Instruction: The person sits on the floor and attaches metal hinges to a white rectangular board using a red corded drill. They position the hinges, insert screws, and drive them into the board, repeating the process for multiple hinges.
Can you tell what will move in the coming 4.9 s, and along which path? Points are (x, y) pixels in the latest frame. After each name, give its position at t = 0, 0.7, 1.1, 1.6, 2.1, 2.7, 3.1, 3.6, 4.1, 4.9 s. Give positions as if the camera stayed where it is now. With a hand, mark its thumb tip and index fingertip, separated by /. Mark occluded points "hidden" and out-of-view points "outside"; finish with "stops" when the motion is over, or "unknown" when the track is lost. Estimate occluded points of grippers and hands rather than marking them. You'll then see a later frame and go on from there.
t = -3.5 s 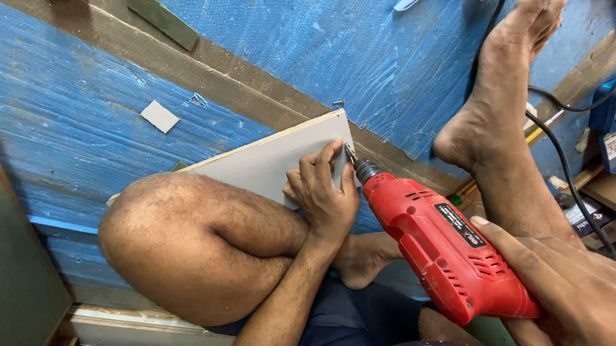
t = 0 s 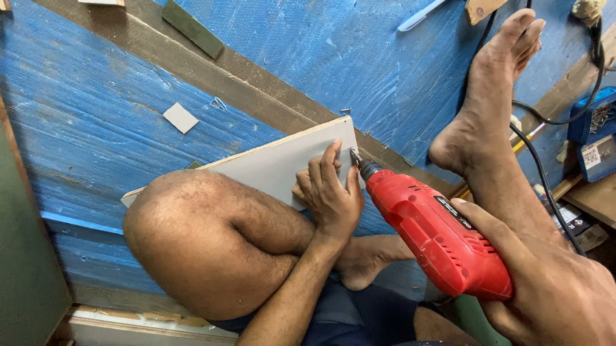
red corded drill: (435, 231) (428, 226) (429, 223) (426, 221) (421, 221) (411, 226) (468, 211) (484, 192) (472, 181) (467, 171)
left hand: (356, 171)/(335, 143) (353, 170)/(333, 144) (354, 170)/(334, 144) (354, 171)/(334, 145) (352, 171)/(334, 144) (352, 169)/(337, 143) (353, 169)/(338, 143) (350, 166)/(332, 140) (350, 164)/(331, 139) (337, 167)/(336, 132)
right hand: (512, 279)/(500, 195) (476, 276)/(461, 195) (473, 274)/(462, 193) (474, 265)/(456, 189) (465, 263)/(446, 189) (467, 262)/(435, 188) (501, 252)/(492, 183) (492, 227)/(519, 169) (497, 228)/(504, 161) (496, 222)/(500, 150)

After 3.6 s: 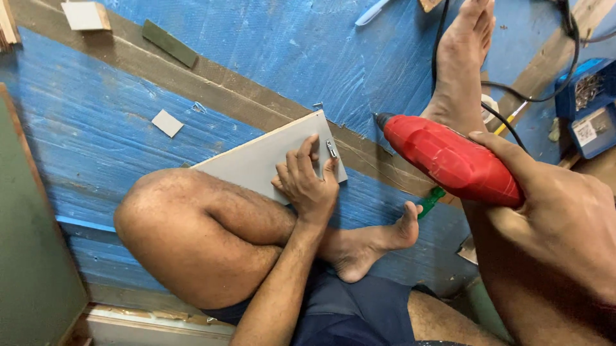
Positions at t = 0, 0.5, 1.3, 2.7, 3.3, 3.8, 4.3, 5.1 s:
red corded drill: (448, 159) (442, 154) (435, 144) (453, 150) hidden hidden (455, 239) (432, 249)
small metal screw: (318, 105) (318, 105) (318, 105) (334, 85) (342, 136) (347, 170) stops
left hand: (335, 160)/(313, 136) (335, 157)/(312, 135) (318, 159)/(310, 126) (340, 85)/(339, 79) (326, 142)/(328, 136) (342, 173)/(352, 168) (343, 172)/(356, 168) (353, 175)/(363, 163)
right hand: (459, 191)/(476, 132) (473, 196)/(470, 130) (469, 189)/(462, 120) (492, 192)/(485, 136) unknown

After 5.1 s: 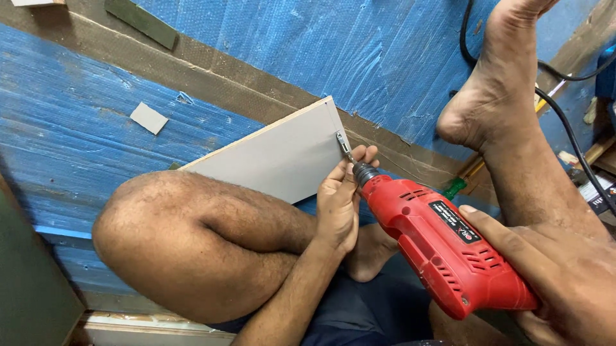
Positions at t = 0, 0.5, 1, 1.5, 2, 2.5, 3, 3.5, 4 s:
red corded drill: (441, 242) (434, 239) (419, 231) (417, 226) (423, 227) (403, 235) (412, 221) (421, 213) (430, 220)
small metal screw: (349, 157) (351, 155) (346, 153) (342, 159) (346, 158) (332, 171) (336, 164) (343, 161) hidden
left hand: (354, 165)/(365, 150) (361, 172)/(365, 154) (501, 332)/(501, 272) (471, 292)/(482, 280) (472, 300)/(477, 288) (458, 283)/(463, 278) (457, 280)/(461, 271) (455, 278)/(461, 271) (465, 304)/(466, 270)
right hand: (514, 296)/(474, 212) (485, 297)/(465, 203) (455, 144)/(535, 33) (552, 11)/outside (486, 42)/outside (404, 39)/outside (426, 136)/(480, 74) (488, 250)/(497, 234) (492, 247)/(471, 178)

